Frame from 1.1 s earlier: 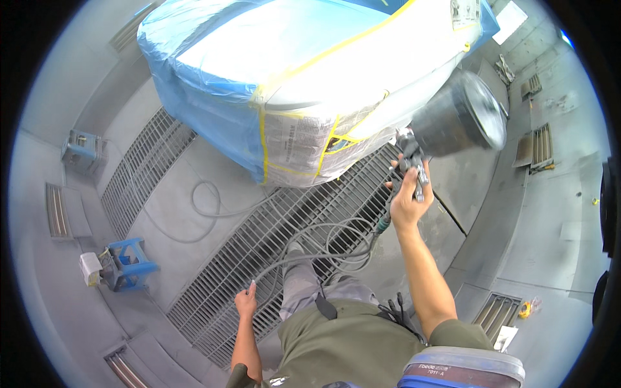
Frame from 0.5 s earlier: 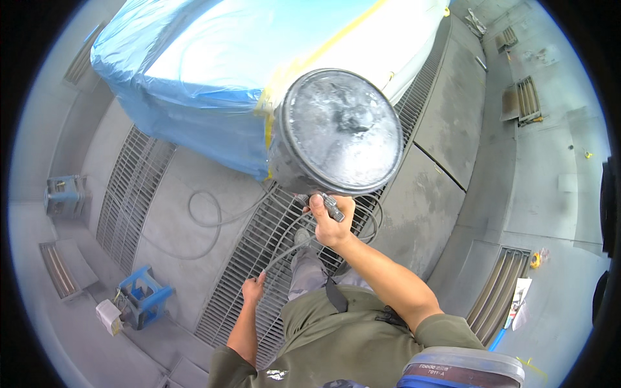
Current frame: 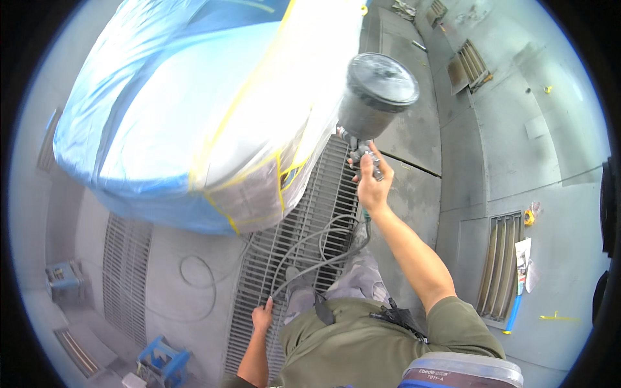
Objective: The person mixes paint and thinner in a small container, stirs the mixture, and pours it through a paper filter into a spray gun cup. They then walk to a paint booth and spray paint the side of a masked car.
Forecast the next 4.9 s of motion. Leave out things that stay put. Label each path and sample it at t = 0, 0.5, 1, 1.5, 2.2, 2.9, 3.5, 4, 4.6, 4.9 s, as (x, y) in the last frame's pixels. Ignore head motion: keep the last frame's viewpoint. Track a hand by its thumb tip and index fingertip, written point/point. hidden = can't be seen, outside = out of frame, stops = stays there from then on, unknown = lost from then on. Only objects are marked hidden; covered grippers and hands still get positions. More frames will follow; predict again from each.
spray gun with gray cup: (369, 121) (321, 59) (388, 10) (367, 68) (355, 67) (385, 40) (338, 153) (363, 74) (381, 48) (376, 87)
long gray air hose: (310, 269) (331, 218) (376, 143) (358, 213) (365, 198) (366, 152) (346, 252) (372, 198) (359, 151) (358, 200)
left hand: (271, 300)/(267, 313) (309, 254)/(306, 271) (358, 192)/(360, 209) (353, 251)/(354, 266) (365, 229)/(363, 245) (363, 193)/(363, 207) (360, 274)/(358, 289) (369, 221)/(364, 234) (359, 182)/(359, 196) (350, 222)/(347, 236)
right hand: (363, 154)/(360, 142) (349, 68)/(336, 84) (396, 17)/(387, 24) (384, 81)/(368, 81) (372, 75)/(362, 82) (389, 50)/(382, 56) (363, 160)/(347, 161) (379, 82)/(369, 89) (386, 52)/(378, 58) (385, 98)/(376, 99)

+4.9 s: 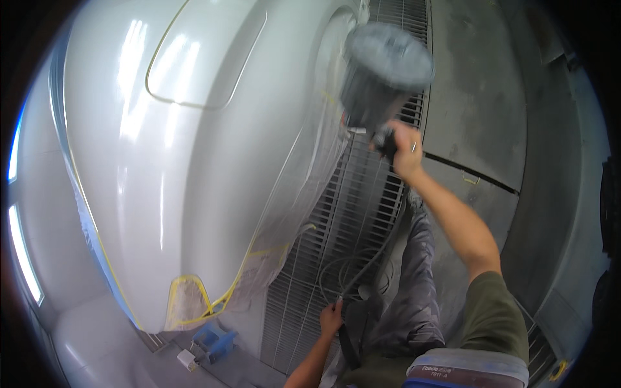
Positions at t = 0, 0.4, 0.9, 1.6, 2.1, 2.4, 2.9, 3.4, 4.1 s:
spray gun with gray cup: (376, 102) (290, 249) (394, 23) outside hidden hidden hidden hidden hidden
long gray air hose: (369, 264) (340, 288) (387, 225) (441, 147) (406, 100) (417, 63) outside outside (439, 14)
left hand: (340, 301)/(338, 311) (337, 328)/(333, 334) (370, 263)/(364, 277) (398, 200)/(395, 218) (416, 139)/(421, 160) (426, 116)/(435, 134) (453, 11)/(460, 25) outside/(467, 3) (473, 64)/(480, 79)
right hand: (396, 131)/(379, 130) (329, 248)/(318, 243) (414, 37)/(396, 47) outside unknown

